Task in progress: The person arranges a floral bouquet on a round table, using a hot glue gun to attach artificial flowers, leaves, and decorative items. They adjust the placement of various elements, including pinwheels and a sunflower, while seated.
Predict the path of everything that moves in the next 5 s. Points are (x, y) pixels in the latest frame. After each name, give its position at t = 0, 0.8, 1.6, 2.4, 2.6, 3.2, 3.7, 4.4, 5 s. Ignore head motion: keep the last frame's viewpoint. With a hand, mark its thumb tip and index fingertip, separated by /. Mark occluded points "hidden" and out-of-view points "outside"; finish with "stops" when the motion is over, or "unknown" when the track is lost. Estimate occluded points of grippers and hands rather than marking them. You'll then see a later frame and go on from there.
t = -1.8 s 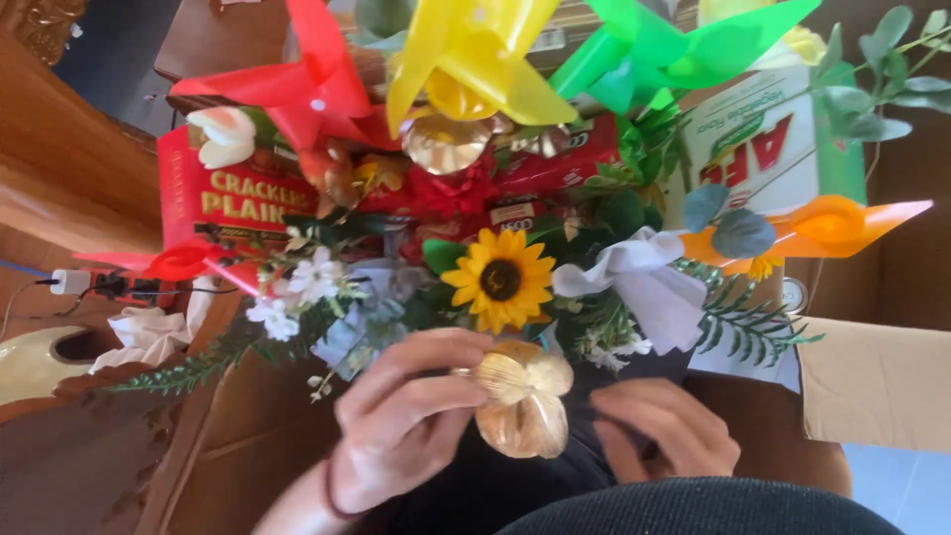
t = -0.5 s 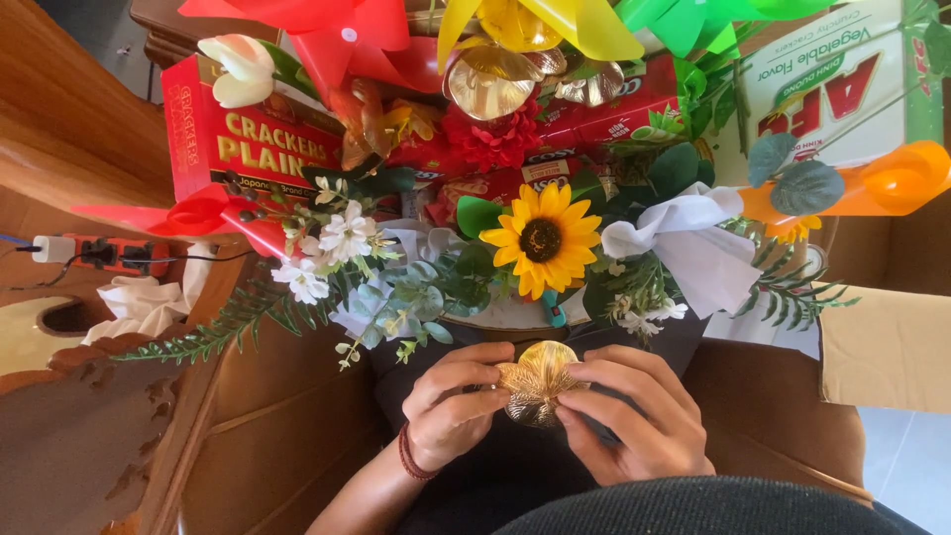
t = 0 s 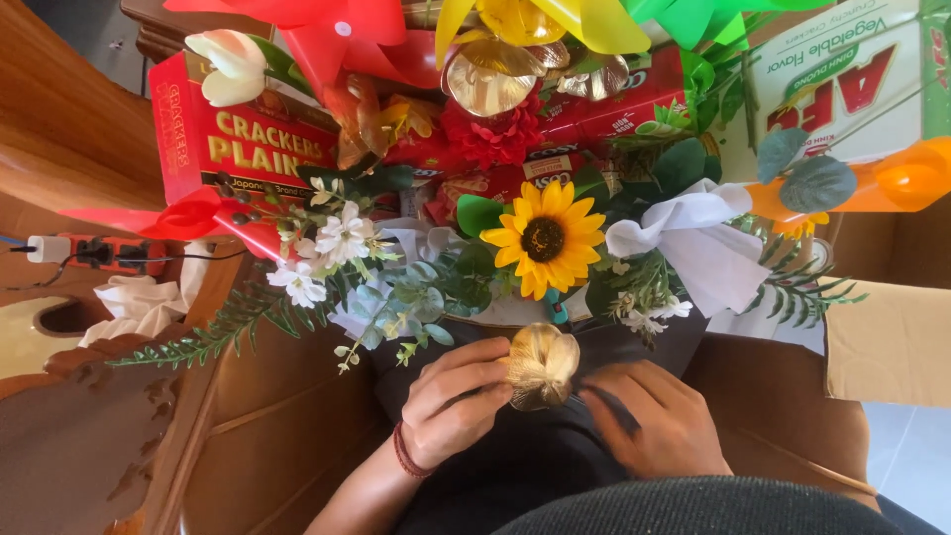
gold artificial flower: (541, 366) (535, 401) (506, 427) (473, 436) (472, 425) (481, 397) (481, 384) (496, 386) (497, 386)
teal hot glue gun: (557, 308) hidden (533, 328) (631, 366) (624, 383) (618, 420) (586, 425) (592, 427) (597, 424)
left hand: (510, 388)/(505, 392) (487, 378)/(492, 382) (463, 413)/(457, 405) (449, 410)/(457, 430) (447, 395)/(452, 420) (458, 390)/(460, 402) (449, 374)/(465, 394) (473, 379)/(480, 394) (471, 372)/(481, 393)
right hand: (583, 392)/(586, 382) (535, 300)/(566, 291) (542, 349)/(532, 336) (625, 383)/(647, 347) (621, 398)/(638, 359) (617, 433)/(630, 404) (587, 439)/(600, 402) (588, 440)/(603, 406) (592, 440)/(608, 407)

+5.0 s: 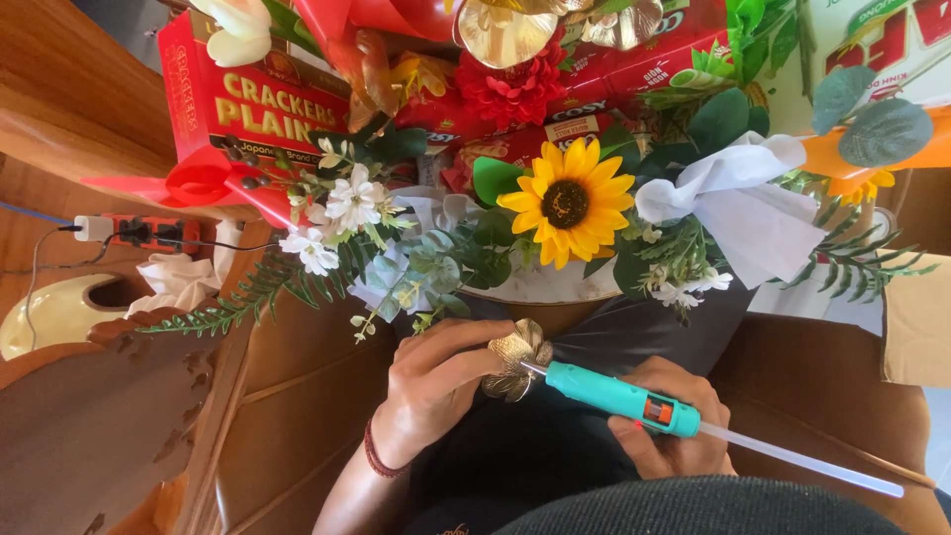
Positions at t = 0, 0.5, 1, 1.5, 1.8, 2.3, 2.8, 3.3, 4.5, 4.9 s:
gold artificial flower: (516, 358) (517, 380) (533, 292) (682, 166) (759, 101) (742, 96) (745, 120) hidden (725, 126) (712, 111)
teal hot glue gun: (621, 398) (633, 382) (599, 359) (611, 346) (613, 340) (613, 336) (618, 337) (613, 335) (624, 321) (622, 315)
left hand: (489, 344)/(499, 365) (485, 350)/(492, 369) (503, 278)/(488, 271) outside/(781, 31) outside outside outside/(783, 23) outside/(789, 43) (769, 15)/(747, 77) (831, 43)/(824, 85)
right hand: (618, 418)/(636, 383) (627, 399)/(642, 370) (596, 379)/(616, 354) (608, 365)/(622, 340) (610, 361)/(621, 334) (610, 357)/(626, 328) (614, 356)/(628, 328) (608, 356)/(625, 328) (613, 346)/(621, 312) (626, 327)/(607, 311)

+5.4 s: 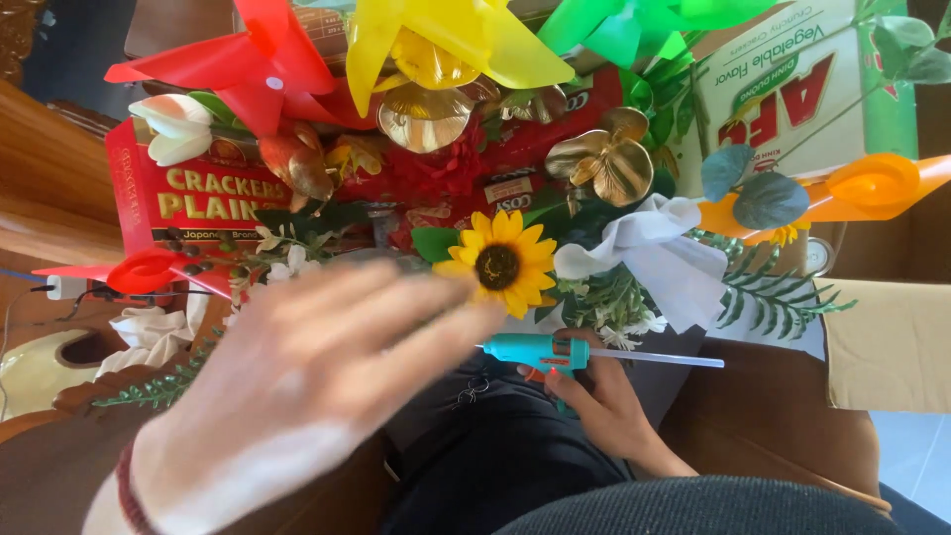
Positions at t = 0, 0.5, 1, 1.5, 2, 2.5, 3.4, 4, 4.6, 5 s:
teal hot glue gun: (541, 355) (541, 343) (543, 321) (562, 275) (559, 261) (545, 283) stops
white artificial tulip with green stem: (186, 125) (186, 125) (186, 125) (186, 125) (186, 125) (186, 125) (186, 125) (194, 134) (165, 158) (173, 209)
left hand: (451, 332)/(487, 315) (437, 531)/(442, 521) (386, 446)/(400, 430) (374, 432)/(384, 427) (360, 420)/(374, 415) outside (97, 374)/(58, 351) (95, 353)/(60, 348) (98, 352)/(60, 344) (109, 359)/(59, 346)
right hand: (551, 370)/(543, 346) (534, 419)/(521, 362) (528, 416)/(525, 368) (537, 362)/(542, 333) (541, 342)/(547, 318) (515, 380)/(514, 348) (109, 236)/(66, 226) (146, 175)/(121, 164) (78, 209)/(46, 195) (44, 279)/(50, 272)

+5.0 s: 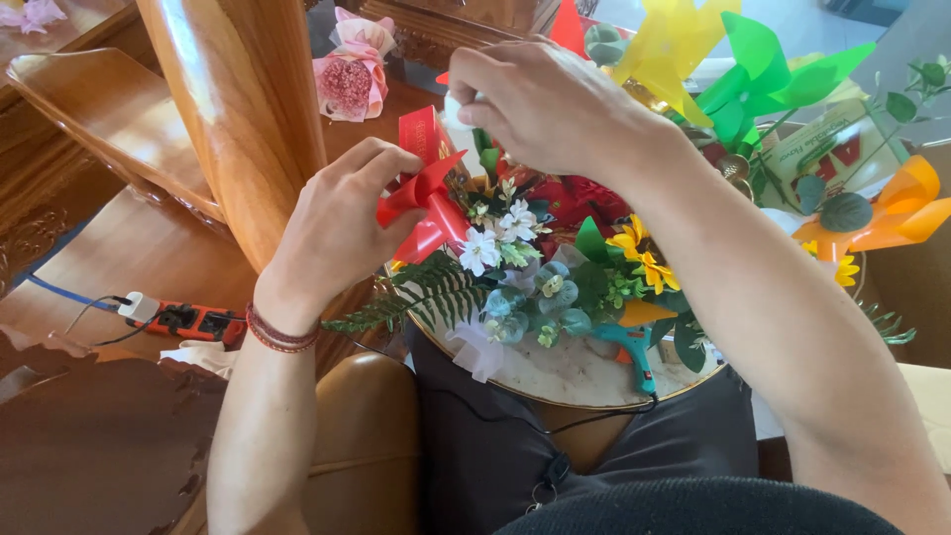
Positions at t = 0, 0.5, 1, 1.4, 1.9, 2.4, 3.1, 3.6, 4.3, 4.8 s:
white artificial tulip with green stem: (478, 137) (588, 91) (722, 35) (912, 341) (842, 386) (864, 403) (832, 427) (840, 447) (836, 467) (852, 438)
left hand: (420, 210)/(420, 174) (445, 212)/(430, 155) (427, 177)/(405, 83) (665, 455)/(764, 416) (784, 523)/(813, 479) (747, 504)/(781, 473) (718, 503)/(749, 479) (767, 518)/(775, 486) (763, 521)/(773, 519) (711, 494)/(757, 475)

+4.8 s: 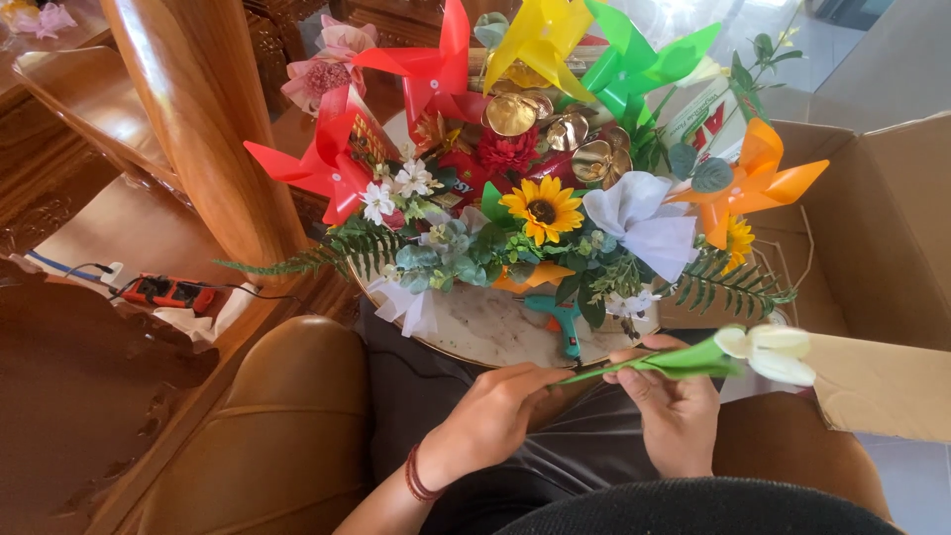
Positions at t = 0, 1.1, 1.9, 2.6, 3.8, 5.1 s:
white artificial tulip with green stem: (688, 361) (710, 361) (720, 354) (772, 354) (726, 380) (735, 374)
left hand: (539, 392)/(573, 374) (571, 408)/(592, 384) (573, 420)/(581, 392) (549, 382)/(555, 364) (509, 345)/(506, 343) (565, 416)/(570, 406)
right hand: (625, 372)/(640, 343) (620, 382)/(614, 373) (633, 381)/(627, 368) (673, 369)/(672, 357) (631, 379)/(628, 375) (711, 358)/(705, 358)

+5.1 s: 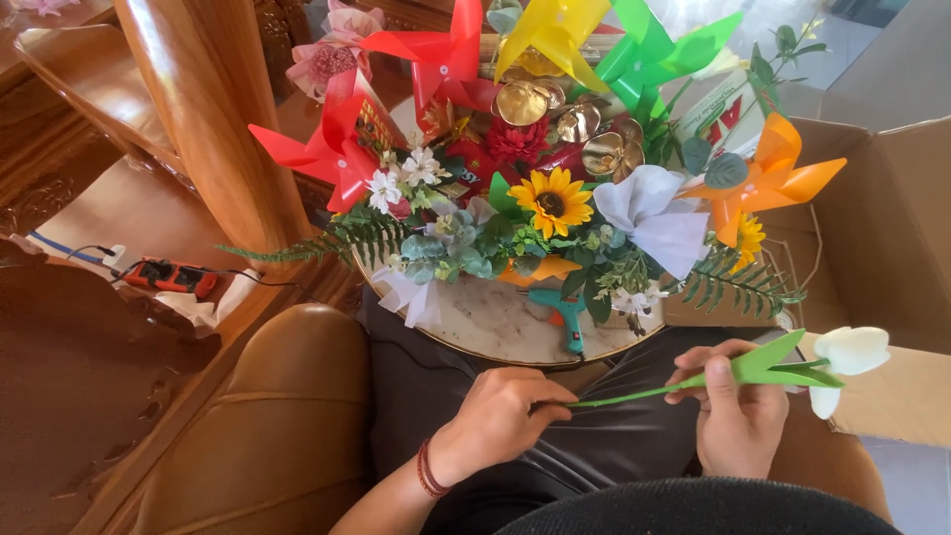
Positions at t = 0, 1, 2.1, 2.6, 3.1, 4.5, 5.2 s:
white artificial tulip with green stem: (743, 373) (751, 381) (670, 373) (679, 372) (685, 384) (641, 373) (566, 358)
left hand: (568, 411)/(574, 401) (527, 352)/(532, 346) (476, 340)/(486, 324) (484, 340)/(496, 320) (472, 326)/(487, 325) (575, 391)/(573, 362) (552, 367)/(557, 372)
right hand: (718, 356)/(712, 356) (728, 366)/(728, 356) (675, 369)/(667, 363) (674, 368)/(670, 363) (670, 381)/(664, 372) (611, 384)/(619, 372) (559, 402)/(569, 390)

